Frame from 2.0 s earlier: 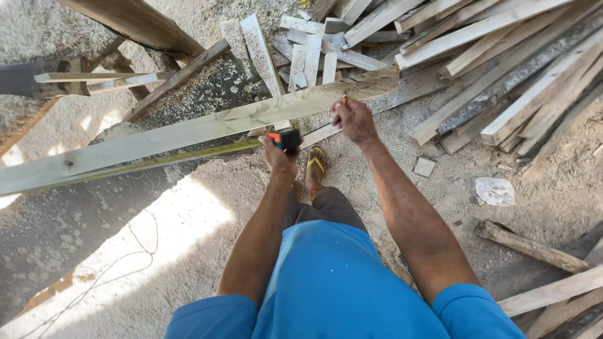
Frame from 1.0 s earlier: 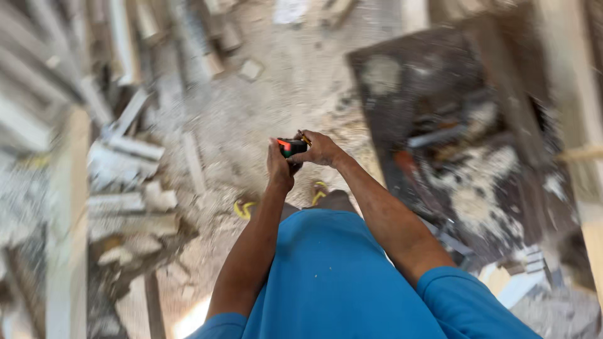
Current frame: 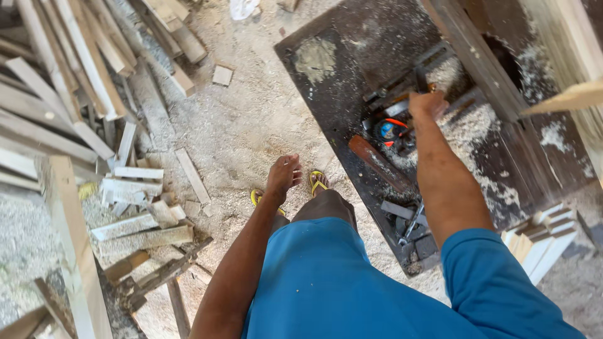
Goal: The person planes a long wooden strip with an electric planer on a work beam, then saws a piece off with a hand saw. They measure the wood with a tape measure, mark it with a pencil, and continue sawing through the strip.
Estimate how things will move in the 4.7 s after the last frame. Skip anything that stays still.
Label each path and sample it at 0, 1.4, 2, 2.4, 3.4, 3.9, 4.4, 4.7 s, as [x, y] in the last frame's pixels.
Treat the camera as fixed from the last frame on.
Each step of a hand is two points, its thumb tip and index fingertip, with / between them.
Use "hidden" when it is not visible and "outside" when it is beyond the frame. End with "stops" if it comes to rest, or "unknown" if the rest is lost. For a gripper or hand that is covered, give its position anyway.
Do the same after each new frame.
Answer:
yellow pencil: [432, 89] [52, 238] [48, 221] [44, 230] hidden hidden [350, 136] hidden
metal try square: [405, 102] [92, 255] [60, 240] [65, 235] [68, 233] [135, 178] [351, 114] [423, 114]
left hand: [301, 150]/[303, 154] [71, 263]/[66, 266] [39, 242]/[30, 244] [45, 236]/[39, 240] [43, 233]/[37, 238] [109, 172]/[112, 170] [287, 135]/[279, 116] [337, 144]/[329, 127]
right hand: [413, 87]/[442, 83] [40, 249]/[56, 248] [42, 230]/[48, 227] [45, 235]/[36, 235] [69, 230]/[61, 232] [139, 190]/[137, 176] [335, 132]/[351, 130] [401, 122]/[421, 125]

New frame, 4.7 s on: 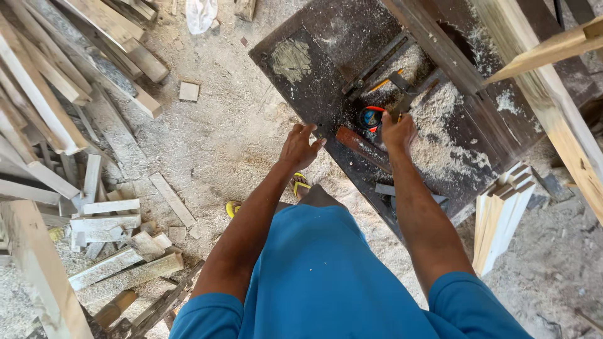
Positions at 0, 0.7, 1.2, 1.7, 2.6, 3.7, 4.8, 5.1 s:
hand saw with wooden handle: outside outside outside outside outside outside [4, 307] outside
left hand: [330, 136]/[318, 121] [210, 182]/[197, 180] outside outside outside [70, 294]/[26, 309] [19, 303]/[41, 299] [22, 299]/[45, 298]
right hand: [385, 107]/[403, 107] [209, 146]/[197, 132] outside outside outside [42, 294]/[43, 288] [36, 294]/[49, 284] [23, 302]/[17, 290]

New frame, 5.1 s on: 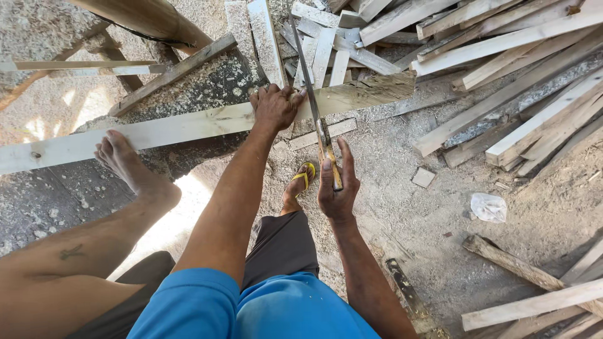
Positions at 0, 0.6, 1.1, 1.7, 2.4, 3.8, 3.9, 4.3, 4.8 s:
hand saw with wooden handle: [314, 105] [317, 111] [318, 119] [312, 95] [317, 111] [313, 98] [316, 111] [316, 117] [314, 107]
left hand: [310, 90]/[295, 86] [309, 90]/[295, 89] [309, 89]/[296, 91] [308, 92]/[297, 94] [306, 93]/[303, 89] [305, 92]/[297, 89] [310, 89]/[308, 85] [302, 95]/[308, 86] [304, 95]/[301, 89]
right hand: [329, 163]/[340, 142] [326, 164]/[333, 144] [330, 173]/[336, 151] [320, 137]/[326, 117] [324, 159]/[332, 136] [313, 140]/[323, 113] [317, 148]/[328, 123] [313, 164]/[327, 137] [313, 145]/[324, 118]

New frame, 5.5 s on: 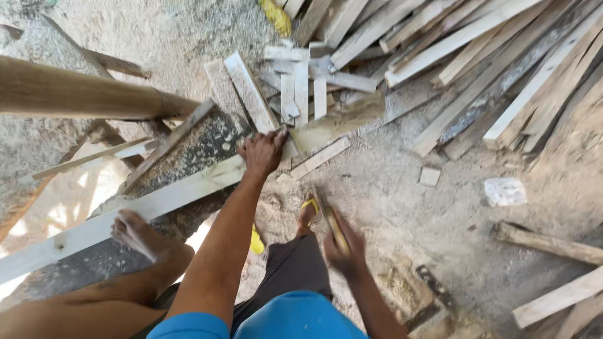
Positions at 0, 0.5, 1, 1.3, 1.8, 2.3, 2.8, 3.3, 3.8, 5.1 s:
hand saw with wooden handle: [314, 190] [311, 184] [307, 178] [295, 148] [295, 149] [294, 148] [294, 148] [296, 152] [298, 155] [318, 203]
left hand: [288, 133]/[291, 123] [287, 132]/[285, 124] [286, 134]/[287, 126] [286, 138]/[284, 126] [287, 134]/[279, 128] [289, 135]/[280, 127] [288, 143]/[288, 128] [286, 134]/[281, 128] [287, 137]/[284, 129] [285, 137]/[286, 128]
right hand: [326, 223]/[331, 196] [322, 214]/[324, 189] [320, 210]/[322, 186] [304, 179]/[307, 153] [308, 182]/[308, 151] [306, 180]/[304, 149] [306, 181]/[304, 152] [306, 184]/[310, 153] [309, 190]/[311, 154] [330, 243]/[333, 211]

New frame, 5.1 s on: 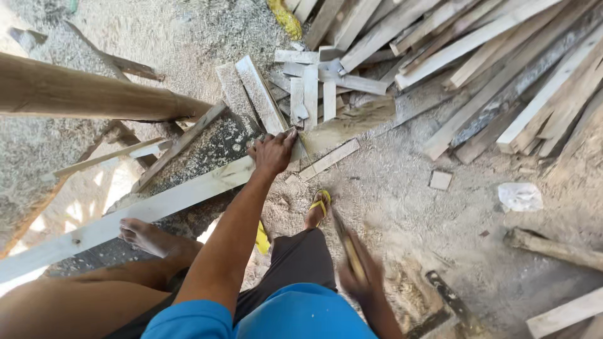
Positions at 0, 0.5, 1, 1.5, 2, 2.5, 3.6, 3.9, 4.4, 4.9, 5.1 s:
hand saw with wooden handle: [328, 202] [324, 195] [315, 173] [315, 174] [314, 168] [310, 161] [322, 190] [301, 137] [302, 146] [306, 148] [323, 198]
right hand: [339, 244]/[343, 211] [333, 238]/[337, 207] [326, 217]/[331, 184] [329, 221]/[330, 190] [320, 208]/[324, 178] [317, 204]/[320, 175] [328, 230]/[332, 200] [305, 170]/[311, 139] [310, 180]/[312, 148] [309, 181]/[311, 147] [339, 257]/[346, 218]

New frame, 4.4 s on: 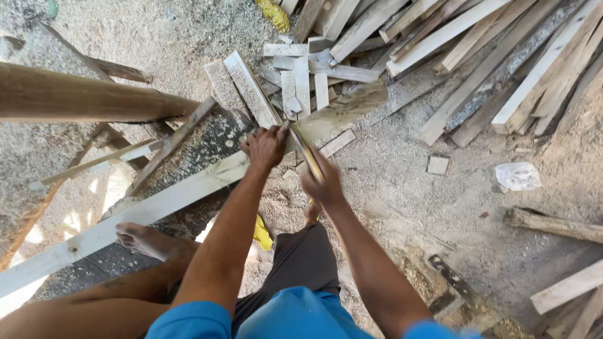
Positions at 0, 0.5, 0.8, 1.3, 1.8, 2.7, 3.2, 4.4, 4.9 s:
hand saw with wooden handle: [294, 134] [297, 136] [318, 186] [320, 188] [316, 180] [291, 125] [289, 123] [321, 186] [319, 179]
right hand: [304, 169]/[304, 136] [303, 170]/[303, 135] [338, 243]/[342, 204] [339, 239]/[343, 199] [325, 218]/[328, 194] [295, 159]/[301, 123] [293, 148]/[298, 115] [346, 240]/[342, 201] [336, 222]/[339, 185]

